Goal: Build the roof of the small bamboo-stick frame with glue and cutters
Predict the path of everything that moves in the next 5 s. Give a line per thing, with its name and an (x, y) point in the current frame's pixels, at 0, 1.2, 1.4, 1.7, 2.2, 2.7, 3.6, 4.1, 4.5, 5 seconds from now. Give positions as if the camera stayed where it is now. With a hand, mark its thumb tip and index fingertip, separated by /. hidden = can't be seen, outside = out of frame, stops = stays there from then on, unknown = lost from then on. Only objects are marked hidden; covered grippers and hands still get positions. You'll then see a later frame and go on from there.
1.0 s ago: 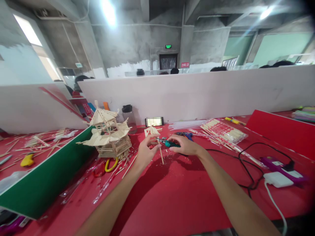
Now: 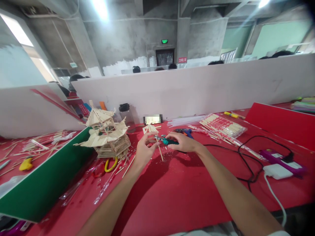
teal-handled cutting pliers: (167, 142) (166, 142) (165, 142) (164, 141) (162, 141) (161, 141) (161, 142) (162, 142) (173, 152) (174, 160)
long bamboo stick: (160, 149) (160, 149) (159, 149) (158, 148) (155, 149) (154, 149) (154, 151) (157, 150) (160, 153) (161, 161)
left hand: (159, 143)/(157, 135) (160, 143)/(156, 135) (159, 143)/(156, 135) (158, 142)/(155, 134) (155, 142)/(155, 133) (154, 143)/(155, 133) (155, 144)/(156, 134) (154, 143)/(155, 135) (159, 147)/(159, 139) (159, 143)/(158, 142)
right hand: (169, 147)/(165, 142) (167, 146)/(164, 142) (166, 146)/(163, 142) (165, 144)/(162, 142) (159, 144)/(160, 145) (159, 143)/(157, 143) (158, 143)/(159, 146) (159, 144)/(161, 147) (168, 156)/(172, 153) (159, 146)/(158, 141)

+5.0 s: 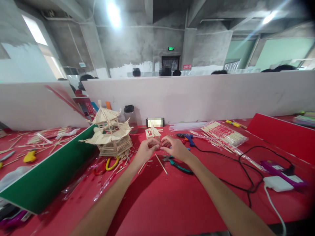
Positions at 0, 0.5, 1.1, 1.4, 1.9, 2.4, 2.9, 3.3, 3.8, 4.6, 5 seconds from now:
short bamboo stick piece: (160, 144) (159, 144) (159, 144) (159, 145) (159, 144) (158, 137) (155, 135) (155, 134) stops
left hand: (162, 145)/(160, 144) (160, 143)/(158, 143) (160, 144)/(158, 147) (159, 143)/(157, 148) (159, 144)/(158, 148) (150, 139)/(151, 133) (152, 141)/(152, 130) stops
right hand: (161, 148)/(161, 143) (160, 145)/(159, 146) (159, 146)/(160, 148) (159, 146)/(159, 147) (159, 146)/(159, 148) (159, 139)/(159, 140) (157, 136)/(157, 139) (157, 136)/(157, 137) (157, 136)/(156, 136) stops

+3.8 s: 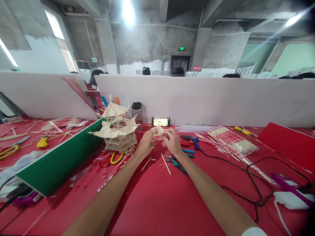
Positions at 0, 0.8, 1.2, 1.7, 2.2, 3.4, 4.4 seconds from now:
blue hot glue gun: (192, 139) (192, 139) (192, 139) (192, 139) (192, 139) (193, 138) (179, 140)
short bamboo stick piece: (161, 133) (160, 132) (160, 132) (160, 131) (167, 139) hidden hidden
left hand: (157, 139)/(159, 129) (157, 140)/(159, 129) (157, 139)/(158, 129) (157, 139)/(158, 129) (156, 138)/(157, 129) (156, 142)/(156, 143) (156, 143)/(157, 143)
right hand: (163, 135)/(161, 135) (163, 137)/(160, 134) (163, 135)/(160, 134) (163, 136)/(159, 133) (168, 141)/(166, 138) (193, 141)/(196, 143) (174, 141)/(177, 142)

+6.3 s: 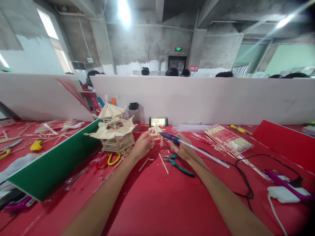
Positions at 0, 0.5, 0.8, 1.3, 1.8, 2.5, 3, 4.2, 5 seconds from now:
blue hot glue gun: (173, 139) (173, 139) (173, 139) (173, 138) (178, 135) (177, 136) (177, 135) (176, 138) (185, 134)
right hand: (170, 141)/(172, 142) (170, 142)/(174, 143) (169, 141)/(173, 142) (170, 141)/(173, 141) (176, 141)/(177, 143) (176, 146)/(176, 145) (175, 145)/(177, 143) (172, 147)/(175, 153) (187, 143)/(187, 144)

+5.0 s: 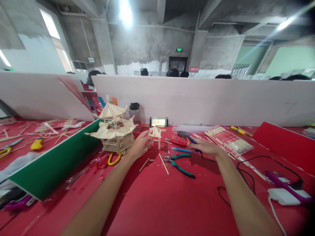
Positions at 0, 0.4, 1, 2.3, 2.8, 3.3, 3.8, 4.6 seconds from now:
blue hot glue gun: (186, 135) (192, 135) hidden (189, 140) stops
left hand: (152, 142)/(152, 143) (153, 141)/(153, 143) (155, 136)/(155, 137) (154, 141)/(154, 129) stops
right hand: (187, 144)/(187, 145) (194, 142)/(196, 142) (174, 140)/(174, 136) (160, 138)/(160, 140) (160, 138)/(160, 139) (161, 141)/(159, 137) (161, 143)/(157, 137) (162, 144)/(157, 137)

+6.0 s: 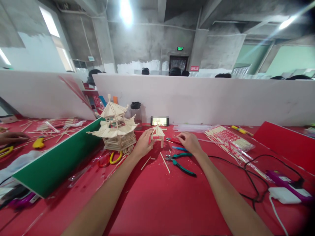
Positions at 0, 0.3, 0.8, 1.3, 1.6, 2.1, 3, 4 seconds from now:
long bamboo stick: (165, 163) (165, 163) (165, 163) (159, 163) (164, 155) (166, 141) (165, 147) (160, 145)
left hand: (155, 140)/(156, 130) (156, 140)/(155, 131) (149, 136)/(152, 132) (153, 141)/(157, 138) (160, 155)/(161, 156) (163, 146)/(166, 149) (167, 150)/(164, 155) (154, 138)/(155, 132)
right hand: (178, 137)/(178, 138) (181, 137)/(181, 139) (165, 154)/(168, 154) (169, 165)/(164, 162) (171, 160)/(168, 156) (167, 140)/(166, 138) (163, 143)/(161, 142) (159, 142)/(159, 142)

